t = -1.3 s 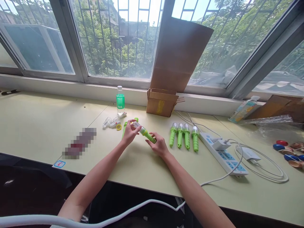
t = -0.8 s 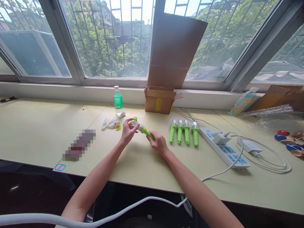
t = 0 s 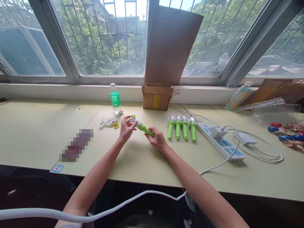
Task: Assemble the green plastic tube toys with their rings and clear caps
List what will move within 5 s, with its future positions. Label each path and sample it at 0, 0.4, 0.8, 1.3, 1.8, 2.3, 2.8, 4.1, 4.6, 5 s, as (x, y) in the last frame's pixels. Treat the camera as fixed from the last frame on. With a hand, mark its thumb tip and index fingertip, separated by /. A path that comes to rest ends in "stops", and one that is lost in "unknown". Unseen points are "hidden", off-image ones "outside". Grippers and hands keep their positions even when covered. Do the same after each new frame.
left hand: (138, 122)/(133, 118) (139, 123)/(136, 118) (138, 121)/(137, 119) (138, 122)/(136, 118) (138, 122)/(138, 118) (137, 121)/(137, 121) (137, 121)/(137, 117) (138, 120)/(139, 120) stops
right hand: (147, 135)/(147, 132) (148, 134)/(147, 134) (148, 134)/(148, 132) (147, 133)/(146, 135) (148, 132)/(147, 131) (146, 134)/(146, 132) (147, 131)/(144, 137) (147, 132)/(146, 130) (145, 132)/(144, 138) (147, 132)/(145, 134)

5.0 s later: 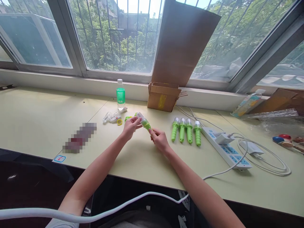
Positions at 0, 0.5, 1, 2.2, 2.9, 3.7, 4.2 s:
green tube toy with clear cap: (147, 125) (145, 127) (145, 128) (165, 126) (170, 128) stops
left hand: (143, 119)/(143, 118) (142, 118)/(142, 119) (142, 119)/(142, 119) (144, 130)/(144, 125) (145, 134)/(144, 130) (143, 130)/(143, 127) (140, 130)/(141, 129)
right hand: (150, 130)/(148, 133) (148, 132)/(147, 132) (148, 132)/(144, 134) (164, 135)/(161, 127) (161, 133)/(159, 130) (157, 132)/(155, 128) (156, 132)/(154, 128)

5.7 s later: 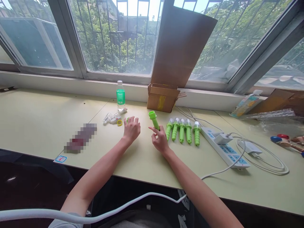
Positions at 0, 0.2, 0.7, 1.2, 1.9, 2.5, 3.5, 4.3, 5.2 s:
green plastic tube: (155, 122) (155, 122) (154, 122) (149, 124) (147, 126) (147, 127) stops
yellow plastic ring: (120, 123) (122, 122) (129, 120) (137, 118) (137, 121) (138, 121) stops
left hand: (139, 124)/(139, 120) (125, 123)/(126, 120) (120, 124)/(120, 123) (136, 121)/(138, 118) (137, 123)/(138, 121) (140, 121)/(139, 119) (144, 124)/(141, 122) (142, 124)/(139, 123) (144, 126)/(140, 123)
right hand: (155, 135)/(149, 128) (154, 135)/(149, 128) (155, 134)/(149, 128) (153, 136)/(147, 133) (152, 137)/(146, 136) (152, 138)/(147, 137) (152, 137)/(148, 136) (154, 137)/(145, 129) (150, 135)/(148, 126)

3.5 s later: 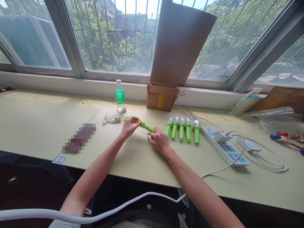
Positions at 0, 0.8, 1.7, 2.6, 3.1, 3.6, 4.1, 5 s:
right hand: (152, 136)/(148, 135) (153, 136)/(144, 128) (150, 135)/(147, 125) (149, 134)/(147, 126) (148, 134)/(147, 125) (149, 134)/(147, 126) (151, 133)/(146, 128) (153, 130)/(149, 132)

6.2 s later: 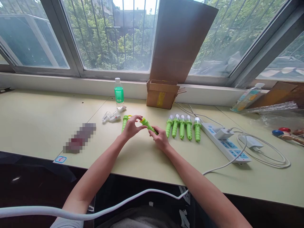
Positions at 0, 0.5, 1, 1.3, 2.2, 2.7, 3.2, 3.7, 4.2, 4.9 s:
right hand: (149, 131)/(148, 129) (150, 131)/(148, 131) (150, 131)/(149, 128) (149, 131)/(149, 129) (150, 130)/(151, 136) (151, 129)/(151, 135) (149, 131)/(149, 131) stops

